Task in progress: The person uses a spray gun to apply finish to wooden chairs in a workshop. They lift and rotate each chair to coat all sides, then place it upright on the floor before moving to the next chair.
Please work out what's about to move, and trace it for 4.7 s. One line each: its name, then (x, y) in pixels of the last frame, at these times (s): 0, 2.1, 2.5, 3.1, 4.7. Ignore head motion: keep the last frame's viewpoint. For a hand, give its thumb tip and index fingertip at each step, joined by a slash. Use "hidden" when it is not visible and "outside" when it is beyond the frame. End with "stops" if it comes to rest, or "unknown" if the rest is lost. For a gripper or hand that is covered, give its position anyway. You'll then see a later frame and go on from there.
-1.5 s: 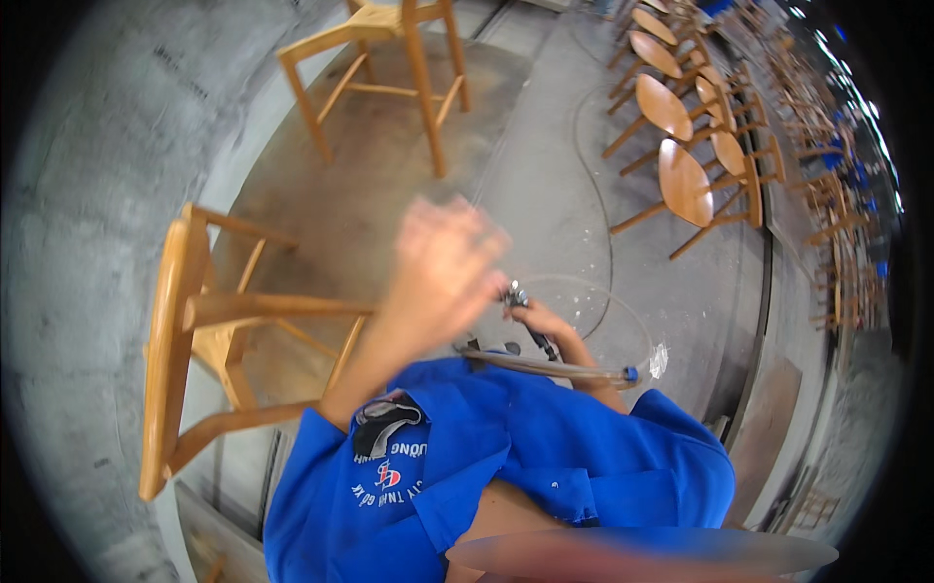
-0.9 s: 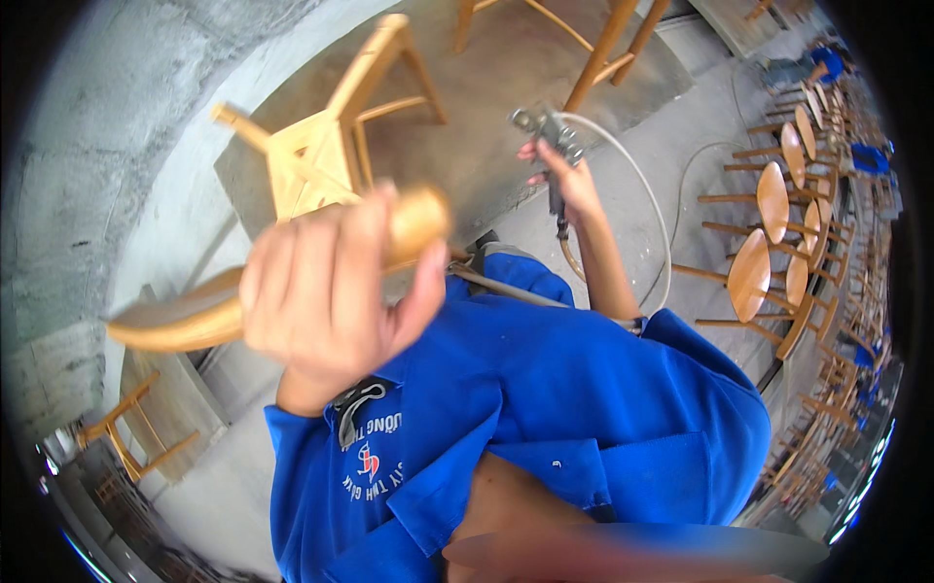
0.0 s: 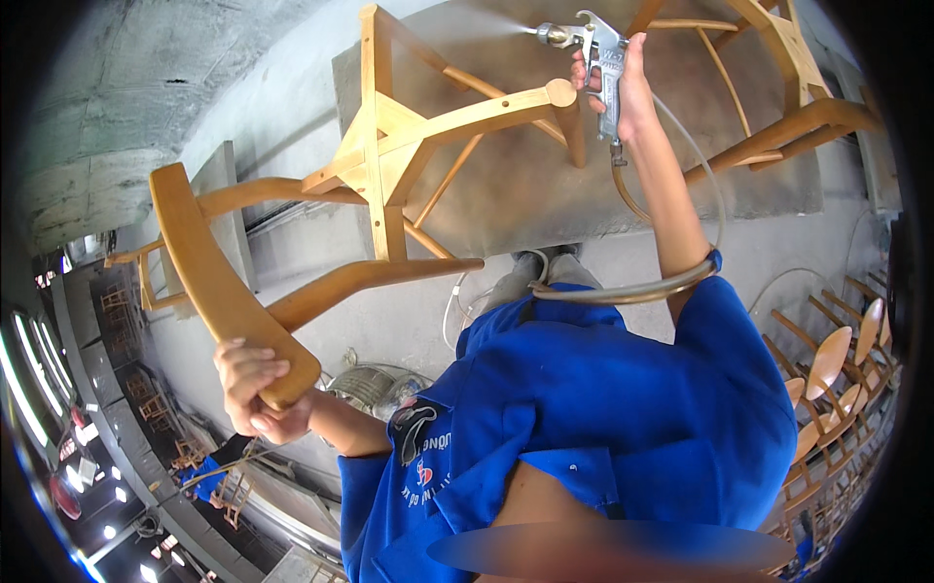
wooden chair frame: (382, 160) hidden (364, 155) (348, 176) hidden
metal spray gun: (601, 61) (550, 313) (453, 295) (521, 209) (491, 229)
translucent spray gun hoses: (635, 291) (670, 328) (570, 420) (577, 409) (548, 320)
right hand: (643, 37)/(578, 58) (551, 325)/(554, 298) (481, 298)/(445, 286) (514, 232)/(521, 215) (488, 209)/(484, 230)

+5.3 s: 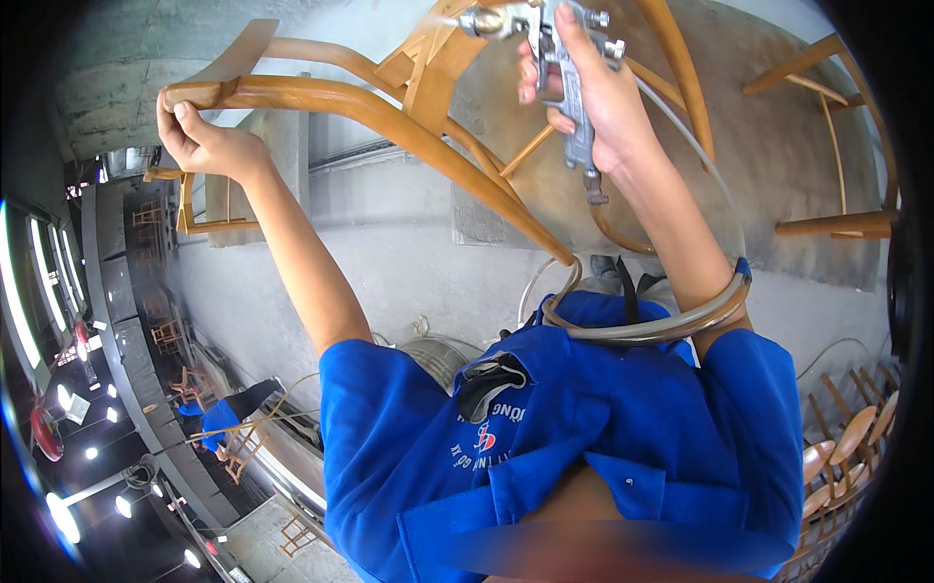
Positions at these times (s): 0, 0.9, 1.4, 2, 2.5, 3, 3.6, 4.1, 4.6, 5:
wooden chair frame: (430, 87) (501, 54) (688, 50) (661, 49) outside outside outside outside outside outside
metal spray gun: (558, 58) (770, 310) (893, 328) (780, 263) (733, 253) (726, 97) (640, 147) (637, 96) (633, 107) (591, 105)
translucent spray gun hoses: (664, 328) (681, 368) (773, 467) (742, 404) (674, 345) (698, 229) (644, 283) (617, 218) (574, 255) (558, 242)
left hand: (176, 108)/(167, 92) (225, 129)/(202, 101) (459, 88)/(431, 28) (538, 48)/outside outside unknown
right hand: (569, 19)/(533, 59) (796, 291)/(771, 289) unknown

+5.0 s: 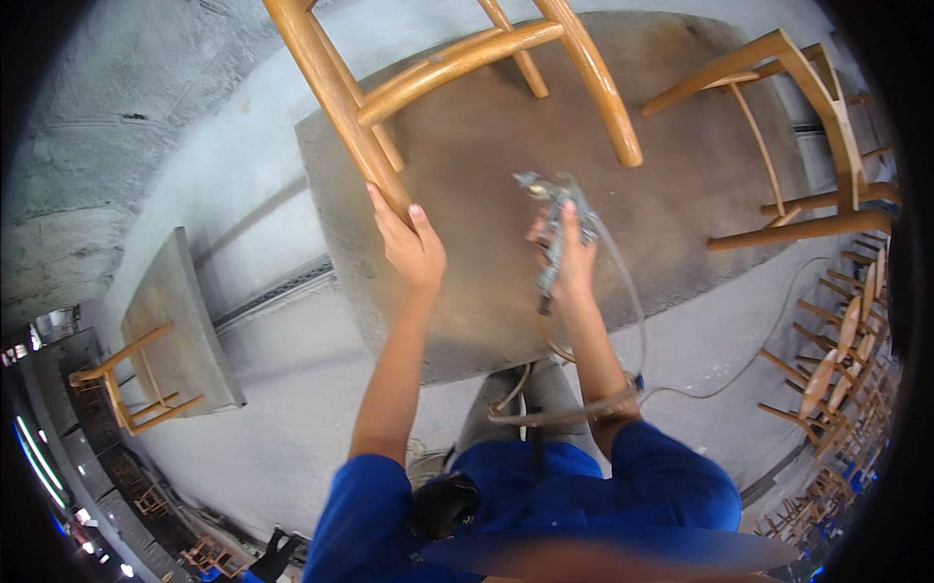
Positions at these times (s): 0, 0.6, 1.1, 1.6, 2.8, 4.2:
wooden chair frame: (438, 51) (416, 47) (399, 17) (407, 15) (385, 27) (449, 120)
metal spray gun: (559, 222) (436, 162) (545, 150) (513, 66) (595, 258) (688, 501)
translucent spray gun hoses: (576, 414) (479, 328) (555, 324) (563, 264) (597, 488) outside
left hand: (416, 203)/(367, 185) (421, 231)/(369, 219) (417, 242)/(364, 232) (404, 238)/(354, 229) (434, 252)/(401, 236) (490, 268)/(420, 250)
right hand: (567, 203)/(548, 212) (442, 143)/(428, 150) (553, 139)/(541, 141) (523, 60)/(502, 61) (593, 261)/(579, 255) (710, 509)/(699, 480)

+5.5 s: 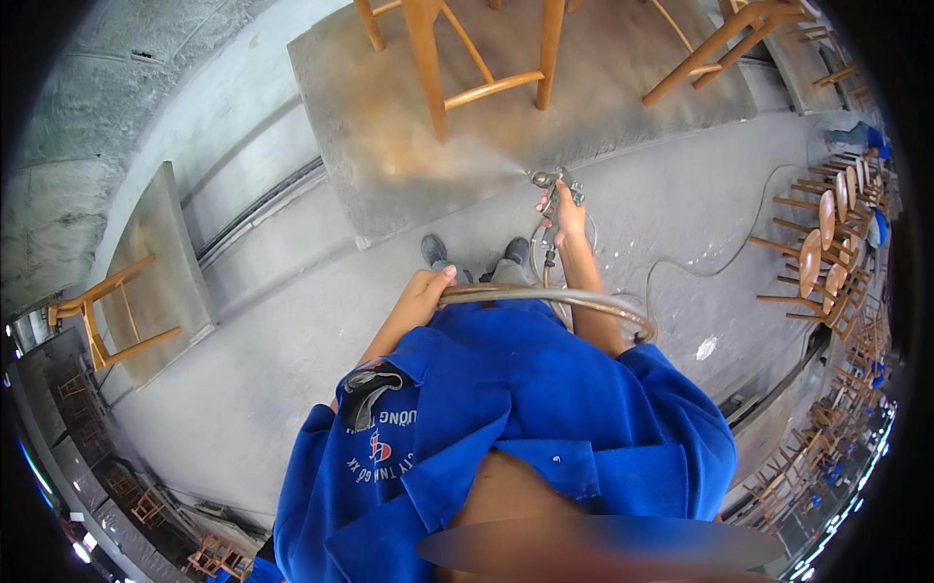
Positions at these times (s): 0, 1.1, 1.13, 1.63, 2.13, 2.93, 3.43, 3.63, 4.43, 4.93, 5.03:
wooden chair frame: (467, 36) (467, 36) (467, 36) (467, 36) (467, 36) outside (375, 42) stops
metal spray gun: (558, 197) outside hidden hidden (664, 70) (637, 217) (768, 187) (757, 152) (548, 143) (570, 144) (553, 177)
translucent spray gun hoses: (562, 296) (466, 432) (470, 430) (538, 442) (541, 447) (610, 409) (690, 391) (668, 353) (578, 301) (559, 326) (556, 325)
left hand: (450, 266)/(448, 304) (426, 260)/(446, 302) (430, 264)/(452, 305) (460, 286)/(470, 302) (356, 111)/(367, 129) (365, 12)/outside (594, 60)/(588, 35) (522, 208)/(524, 214) (456, 278)/(437, 272) (454, 287)/(439, 271) (466, 299)/(451, 282)
right hand: (558, 180)/(549, 188) outside unknown

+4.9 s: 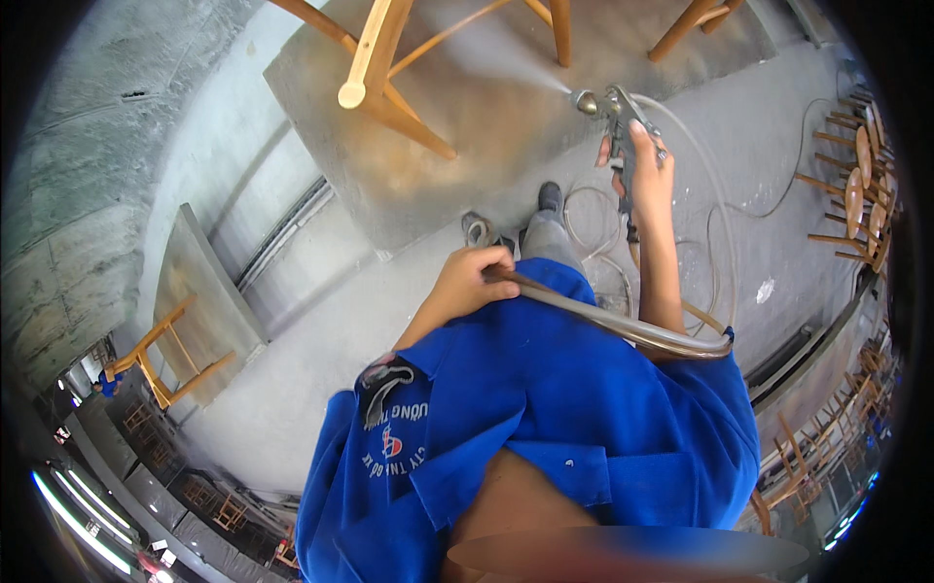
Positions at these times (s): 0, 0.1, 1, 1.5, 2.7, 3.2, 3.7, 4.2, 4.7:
wooden chair frame: (401, 29) (401, 29) (401, 29) (401, 29) (401, 29) (401, 29) (375, 28) (389, 58) outside
metal spray gun: (620, 128) (610, 171) (512, 137) (445, 94) (530, 173) (621, 208) (588, 236) (623, 221) (708, 209)
translucent spray gun hoses: (628, 326) (625, 328) (572, 293) (492, 237) (548, 331) (472, 298) (588, 359) (609, 337) (638, 329)
left hand: (521, 295)/(502, 276) (535, 306)/(517, 285) (485, 305)/(475, 293) (428, 265)/(426, 269) (455, 306)/(467, 291) (378, 182)/(390, 159) (373, 160)/(391, 130) (526, 204)/(522, 190) outside
right hand: (630, 121)/(613, 107) (632, 160)/(593, 145) (518, 119)/(509, 132) (468, 77)/(441, 84) (550, 162)/(527, 144) (641, 206)/(617, 194) (578, 231)/(569, 226) (618, 215)/(605, 220) (738, 221)/(694, 192)

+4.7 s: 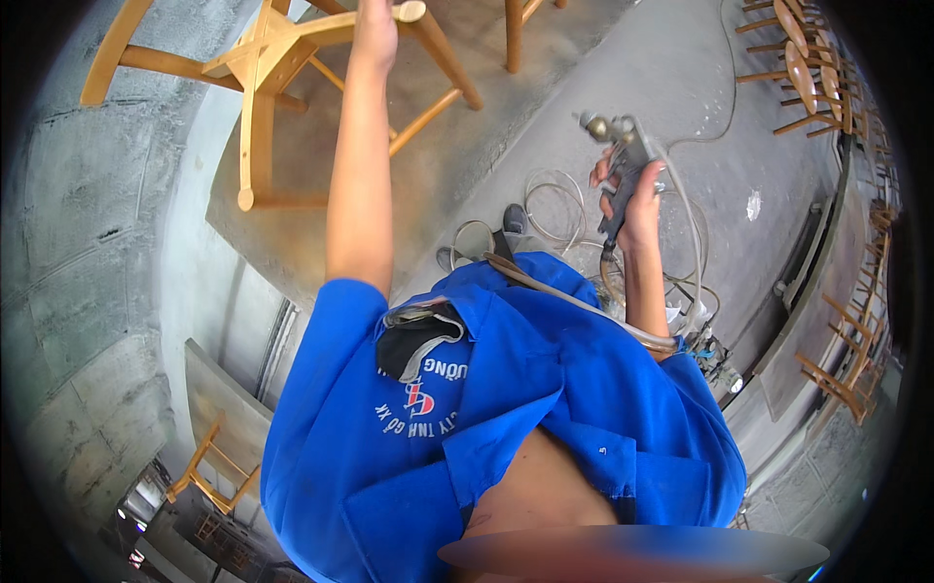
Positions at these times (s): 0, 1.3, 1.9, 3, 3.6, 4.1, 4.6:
wooden chair frame: (277, 58) (275, 78) stops
metal spray gun: (625, 163) (458, 250) (412, 276) (420, 134) (422, 144) (379, 181) (166, 216)
translucent spray gun hoses: (598, 313) (492, 369) (463, 401) (425, 290) (435, 270) (404, 281) (355, 431)
left hand: (416, 1)/outside (440, 369)/(430, 357) (380, 384)/(385, 367) (347, 322)/(351, 318) (356, 297)/(365, 295) (324, 314)/(334, 315) (331, 374)/(327, 355)
right hand: (659, 161)/(606, 152) (481, 237)/(448, 251) (406, 269)/(412, 278) (411, 111)/(410, 124) (439, 123)/(416, 136) (374, 153)/(373, 172) (193, 241)/(180, 220)

